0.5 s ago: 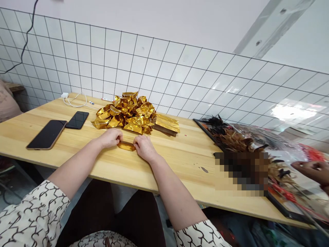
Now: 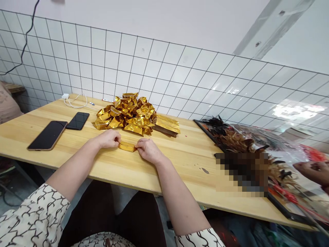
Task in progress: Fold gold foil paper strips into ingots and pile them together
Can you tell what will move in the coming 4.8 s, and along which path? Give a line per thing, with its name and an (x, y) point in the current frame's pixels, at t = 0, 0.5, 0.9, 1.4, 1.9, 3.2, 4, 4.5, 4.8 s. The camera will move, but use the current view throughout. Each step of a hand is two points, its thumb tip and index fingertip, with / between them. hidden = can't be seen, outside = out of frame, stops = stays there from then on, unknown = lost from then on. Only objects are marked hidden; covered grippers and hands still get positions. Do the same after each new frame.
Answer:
left hand: (116, 144)/(118, 146) (124, 148)/(128, 148) (124, 149)/(127, 148) (120, 149)/(119, 146) (122, 144)/(119, 147) (127, 143)/(129, 145) (129, 141)/(130, 141) (128, 141)/(128, 141) (124, 140)/(123, 142)
right hand: (138, 148)/(133, 151) (136, 149)/(132, 150) (132, 150)/(128, 148) (135, 152)/(134, 151) (132, 152)/(134, 149) (133, 144)/(128, 143) (129, 145)/(128, 143) (130, 144)/(128, 143) (133, 146)/(133, 146)

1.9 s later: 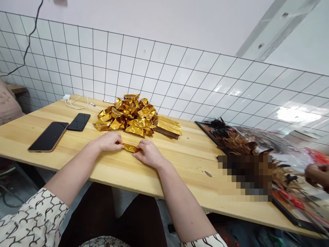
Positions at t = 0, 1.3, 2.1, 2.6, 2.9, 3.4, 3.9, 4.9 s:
gold foil paper strip: (130, 148) (131, 143) (131, 143) (130, 144) (130, 143) (131, 144) (133, 144) (131, 140)
left hand: (123, 146)/(120, 148) (128, 145)/(130, 146) (130, 143)/(130, 143) (129, 143)/(129, 142) (124, 142)/(124, 143) (121, 140)/(119, 145) (126, 144)/(128, 147) (129, 143)/(126, 142)
right hand: (133, 153)/(135, 151) (134, 145)/(128, 144) (130, 146)/(129, 144) (130, 146)/(129, 144) (134, 147)/(133, 147) (140, 148)/(139, 151) (138, 146)/(138, 148) (128, 143)/(131, 142)

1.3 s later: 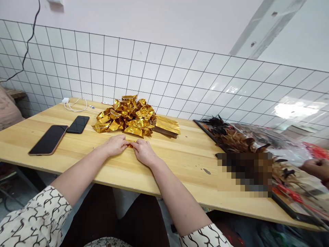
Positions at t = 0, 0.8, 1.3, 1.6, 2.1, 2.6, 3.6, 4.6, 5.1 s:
left hand: (127, 146)/(130, 147) (129, 144)/(130, 144) (128, 144)/(128, 143) (124, 143)/(123, 145) (120, 142)/(119, 146) (125, 145)/(127, 148) (128, 144)/(126, 143) (117, 143)/(123, 142) (128, 150)/(130, 149)
right hand: (133, 146)/(128, 145) (129, 147)/(128, 145) (130, 147)/(128, 145) (133, 148)/(133, 148) (139, 148)/(138, 151) (137, 147)/(137, 149) (127, 144)/(130, 143) (139, 147)/(137, 142) (129, 150)/(127, 140)

